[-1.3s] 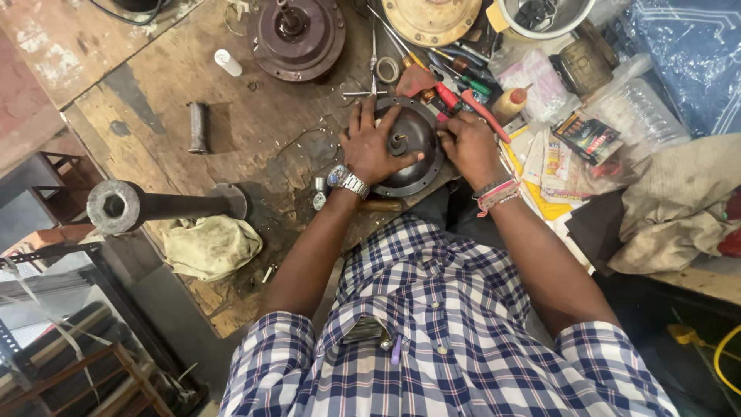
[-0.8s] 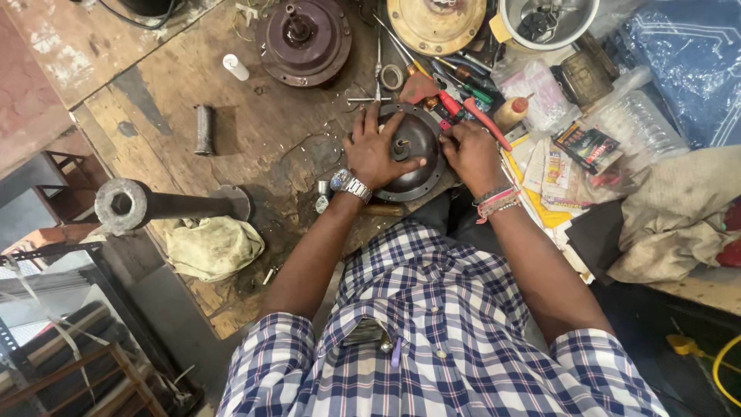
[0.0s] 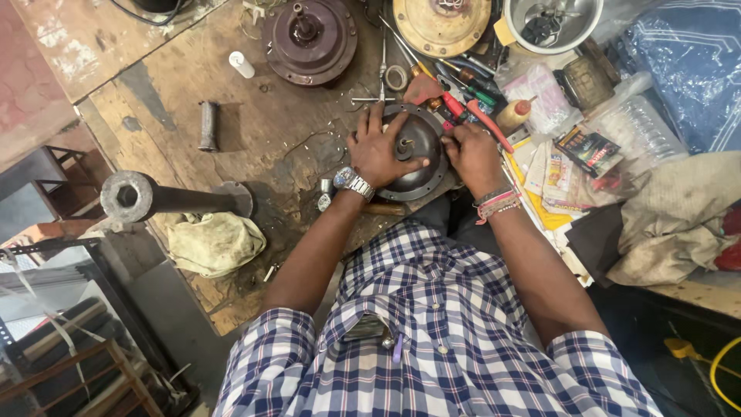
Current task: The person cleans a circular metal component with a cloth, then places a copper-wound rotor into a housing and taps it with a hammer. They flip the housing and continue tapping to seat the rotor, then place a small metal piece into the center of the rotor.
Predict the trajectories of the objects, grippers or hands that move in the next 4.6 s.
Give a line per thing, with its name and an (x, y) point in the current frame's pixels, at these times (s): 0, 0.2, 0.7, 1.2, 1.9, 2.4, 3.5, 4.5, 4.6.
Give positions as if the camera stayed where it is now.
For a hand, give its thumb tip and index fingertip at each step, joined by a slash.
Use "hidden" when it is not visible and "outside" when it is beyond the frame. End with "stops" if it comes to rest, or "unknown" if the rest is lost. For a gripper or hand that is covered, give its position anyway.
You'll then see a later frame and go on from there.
left hand: (425, 168)/(405, 113) (424, 168)/(405, 114) (423, 168)/(404, 114) (402, 177)/(371, 115) (271, 271)/(277, 254) (270, 264)/(276, 250) (393, 156)/(391, 156) (367, 155)/(368, 145) (358, 140)/(356, 131)
right hand: (447, 140)/(448, 135) (445, 140)/(449, 136) (443, 139)/(452, 140) (449, 186)/(458, 165) (409, 217)/(408, 202) (405, 228)/(402, 215) (403, 166)/(401, 154) (412, 179)/(411, 162) (416, 180)/(413, 169)

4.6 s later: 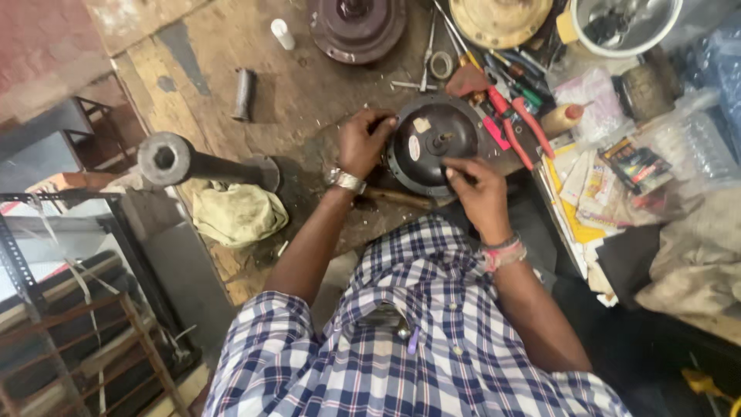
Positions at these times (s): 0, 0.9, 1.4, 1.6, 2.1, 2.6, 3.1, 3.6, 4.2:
left hand: (394, 125)/(393, 116) (399, 120)/(395, 112) (390, 130)/(384, 123) (385, 156)/(378, 152) (386, 167)/(382, 161) (386, 168)/(382, 160) stops
right hand: (448, 172)/(446, 161) (433, 201)/(430, 194) (440, 197)/(441, 191) (464, 187)/(465, 181) (478, 180)/(478, 174) (476, 180)/(476, 166) (466, 181)/(472, 177) (463, 180)/(471, 171) (465, 179)/(474, 177)

